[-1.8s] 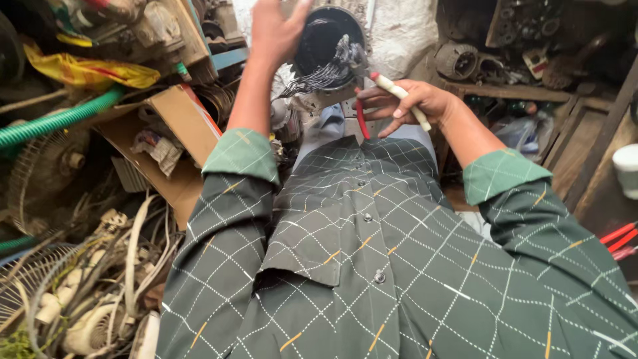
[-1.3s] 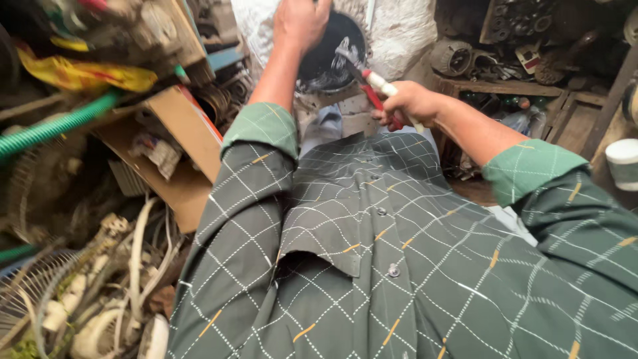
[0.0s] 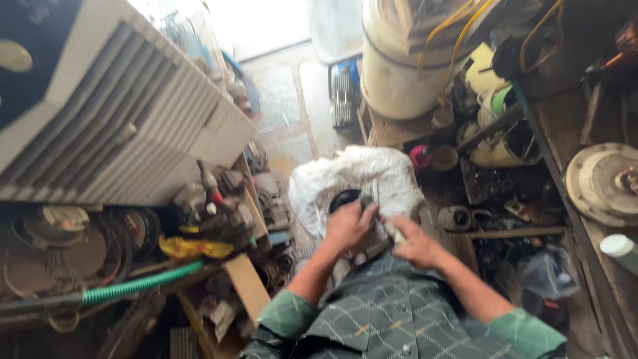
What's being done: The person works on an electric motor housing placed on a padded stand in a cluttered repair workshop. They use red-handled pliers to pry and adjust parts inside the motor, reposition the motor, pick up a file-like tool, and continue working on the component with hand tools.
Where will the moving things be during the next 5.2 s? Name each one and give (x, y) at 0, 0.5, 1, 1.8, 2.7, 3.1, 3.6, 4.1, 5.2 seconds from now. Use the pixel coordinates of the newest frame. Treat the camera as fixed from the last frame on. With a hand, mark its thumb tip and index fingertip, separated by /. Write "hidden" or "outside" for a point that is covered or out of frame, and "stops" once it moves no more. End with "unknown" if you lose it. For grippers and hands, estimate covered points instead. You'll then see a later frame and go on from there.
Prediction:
pliers with red and white handles: (390, 229) (389, 220) (394, 173) (388, 200) (379, 200) (384, 198) (381, 200) (400, 201) (384, 208)
bundle of dark winding wire: (369, 199) (303, 206) (314, 207) (324, 208) (359, 224) (358, 228) (351, 219) (344, 211) hidden
left hand: (374, 207)/(363, 213) (358, 237)/(348, 231) (365, 224)/(358, 229) (350, 220)/(347, 218) (345, 187)/(352, 205) (344, 188)/(352, 206) (349, 188)/(360, 204) (347, 209)/(350, 221) unknown
right hand: (394, 249)/(385, 225) (386, 207)/(375, 207) (382, 191)/(391, 185) (405, 220)/(400, 207) (395, 215)/(387, 200) (395, 216)/(391, 201) (394, 217)/(382, 198) (404, 213)/(397, 193) (398, 218)/(389, 202)

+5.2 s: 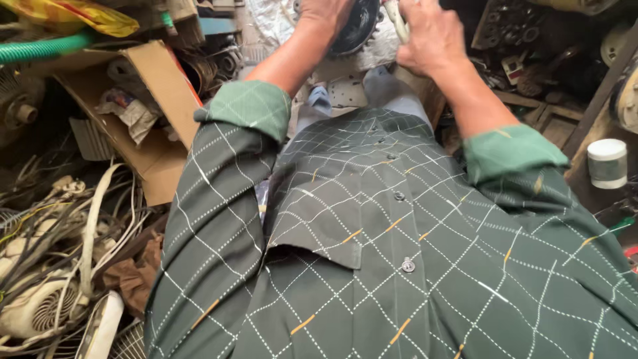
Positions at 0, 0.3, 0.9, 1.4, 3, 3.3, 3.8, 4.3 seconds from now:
finned electric motor housing: hidden hidden (344, 18) (348, 18) (354, 12) (357, 9) outside outside
pliers with red and white handles: (395, 16) (399, 11) (399, 14) (401, 13) outside outside outside outside
bundle of dark winding wire: hidden hidden (345, 12) (349, 13) hidden outside outside outside
right hand: (408, 40)/(408, 8) (405, 40)/(403, 6) (410, 44)/(408, 11) (411, 45)/(413, 8) (400, 37)/outside (406, 14)/outside (409, 16)/outside (388, 43)/outside

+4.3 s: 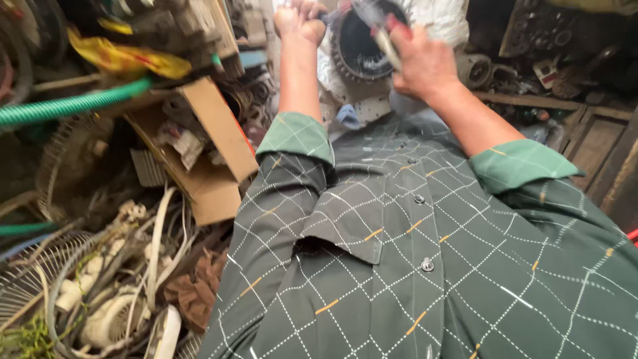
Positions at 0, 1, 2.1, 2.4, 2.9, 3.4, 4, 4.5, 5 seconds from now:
pliers with red and white handles: (384, 32) hidden (416, 67) stops
bundle of dark winding wire: (327, 15) outside outside (421, 3) outside (476, 49) outside outside outside
left hand: outside outside outside (407, 78)/outside (461, 44)/outside (446, 53)/(466, 18) (480, 18)/outside outside outside/(365, 25)
right hand: (403, 68)/(394, 23) outside outside (448, 28)/outside outside outside outside (403, 91)/(454, 30) (422, 107)/(410, 86)

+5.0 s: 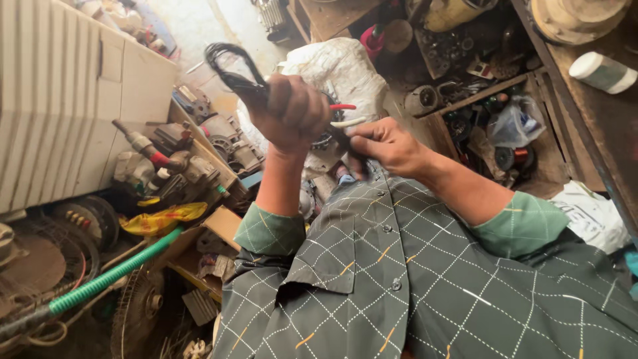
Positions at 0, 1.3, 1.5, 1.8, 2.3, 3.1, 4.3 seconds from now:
finned electric motor housing: (325, 130) (325, 130) (325, 130) (325, 130) (325, 130) (325, 130) (303, 135)
pliers with red and white handles: (339, 116) (339, 116) (339, 116) (339, 116) (339, 116) (362, 110) (609, 148)
bundle of dark winding wire: (261, 92) (421, 97) (432, 114) hidden hidden hidden hidden
left hand: (228, 84)/(272, 114) (311, 39)/(351, 61) (339, 34)/(378, 69) (376, 98)/(375, 84) (261, 151)/(268, 151) (303, 156)/(302, 160) (288, 135)/(284, 142)
right hand: (349, 140)/(334, 132) (458, 148)/(446, 160) (472, 155)/(466, 157) outside unknown

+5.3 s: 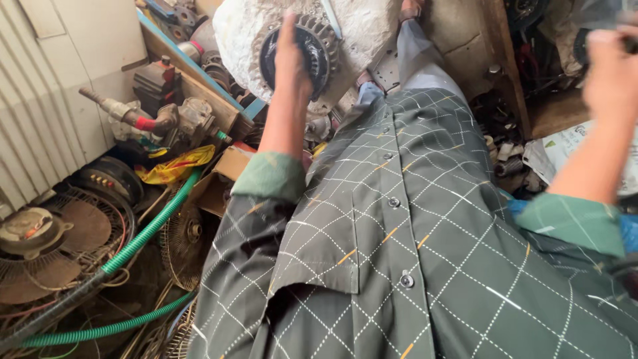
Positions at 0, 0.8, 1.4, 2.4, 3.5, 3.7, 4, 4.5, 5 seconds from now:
finned electric motor housing: (297, 58) (284, 103) (282, 129) outside (373, 18) (366, 23) (355, 32) (338, 46) (319, 61)
left hand: (290, 11)/(309, 15) (271, 129)/(274, 116) (268, 166)/(264, 153) (312, 53)/(314, 45) (318, 65)/(308, 65) (319, 63)/(311, 57) unknown
right hand: (581, 56)/(602, 35) (375, 89)/(378, 73) (292, 129)/(305, 112) outside outside unknown

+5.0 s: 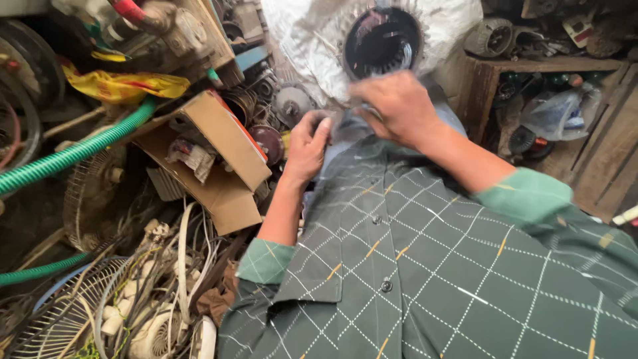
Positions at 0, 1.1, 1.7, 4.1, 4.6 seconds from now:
finned electric motor housing: (382, 42) (382, 42) (361, 31) hidden hidden
small wire scraps: hidden (376, 124) (624, 171) hidden hidden
left hand: (328, 120)/(333, 119) (370, 115)/(372, 102) (374, 61)/(362, 32) unknown
right hand: (358, 115)/(357, 90) (383, 129)/(385, 126) (614, 154)/(622, 159) (463, 77)/(459, 60) (451, 67)/(448, 57)

